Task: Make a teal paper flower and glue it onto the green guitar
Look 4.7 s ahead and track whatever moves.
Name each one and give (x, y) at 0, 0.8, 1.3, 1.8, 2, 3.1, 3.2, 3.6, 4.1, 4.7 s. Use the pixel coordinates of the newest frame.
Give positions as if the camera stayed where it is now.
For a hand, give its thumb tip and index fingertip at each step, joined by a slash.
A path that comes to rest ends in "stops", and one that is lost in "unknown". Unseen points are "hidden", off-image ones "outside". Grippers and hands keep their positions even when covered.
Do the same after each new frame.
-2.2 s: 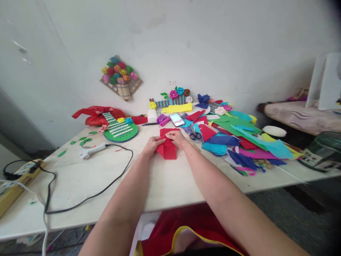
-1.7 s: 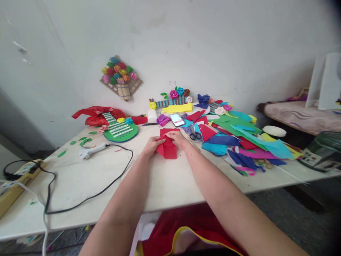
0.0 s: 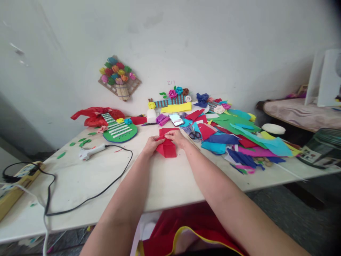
folded red paper piece: (167, 148) (168, 148) (168, 148) (168, 147) (166, 143) (161, 137) (159, 136) (154, 132) (157, 135) (161, 137)
left hand: (166, 140)/(165, 140) (166, 140)/(166, 140) (167, 140)/(166, 141) (166, 139)/(165, 141) (162, 136)/(162, 137) (157, 131)/(156, 135) (154, 131)/(153, 135) (147, 130)/(149, 135) (150, 132)/(150, 133) (157, 134)/(154, 137)
right hand: (165, 137)/(165, 137) (165, 136)/(165, 136) (163, 135)/(164, 137) (164, 133)/(164, 136) (164, 133)/(166, 136) (168, 128)/(166, 133) (168, 127)/(164, 134) (156, 135)/(156, 139) (161, 136)/(162, 137) (164, 134)/(166, 135)

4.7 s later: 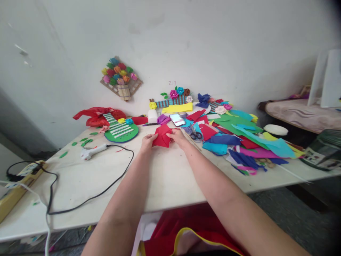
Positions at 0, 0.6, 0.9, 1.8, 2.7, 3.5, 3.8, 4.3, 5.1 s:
folded red paper piece: (162, 137) (164, 141) (165, 142) stops
left hand: (159, 134)/(155, 137) (161, 136)/(158, 140) (161, 137)/(159, 139) (163, 137)/(160, 140) (160, 140)/(160, 139) (159, 139)/(161, 135) (158, 139)/(161, 137) (163, 139)/(161, 136) (163, 139)/(160, 132)

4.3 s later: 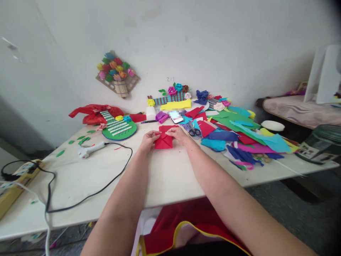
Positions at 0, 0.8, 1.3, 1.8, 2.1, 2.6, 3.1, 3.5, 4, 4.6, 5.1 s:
left hand: (161, 136)/(160, 133) (162, 136)/(159, 129) (161, 136)/(159, 129) (162, 136)/(161, 130) (162, 135)/(163, 137) (162, 133)/(160, 138) (162, 132)/(158, 138) (161, 132)/(157, 138) (160, 132)/(156, 138) (157, 129)/(156, 135) (159, 135)/(154, 130)

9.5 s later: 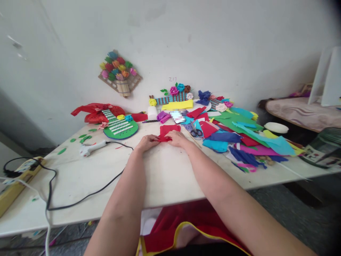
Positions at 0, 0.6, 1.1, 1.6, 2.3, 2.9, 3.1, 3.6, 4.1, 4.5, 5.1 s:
left hand: (160, 143)/(159, 142) (161, 141)/(157, 142) (161, 140)/(158, 142) (160, 139)/(158, 141) (159, 138)/(157, 141) (159, 139)/(157, 139) (159, 139)/(158, 137) (160, 139)/(161, 139) (160, 139)/(161, 139) (160, 140)/(157, 131) (160, 137)/(158, 136)
right hand: (169, 141)/(164, 137) (168, 139)/(166, 139) (167, 138)/(166, 139) (168, 138)/(166, 139) (168, 139)/(165, 136) (167, 139)/(165, 139) (167, 140)/(165, 140) (171, 134)/(168, 133) (169, 137)/(168, 138) (168, 137)/(167, 137) (170, 129)/(169, 130)

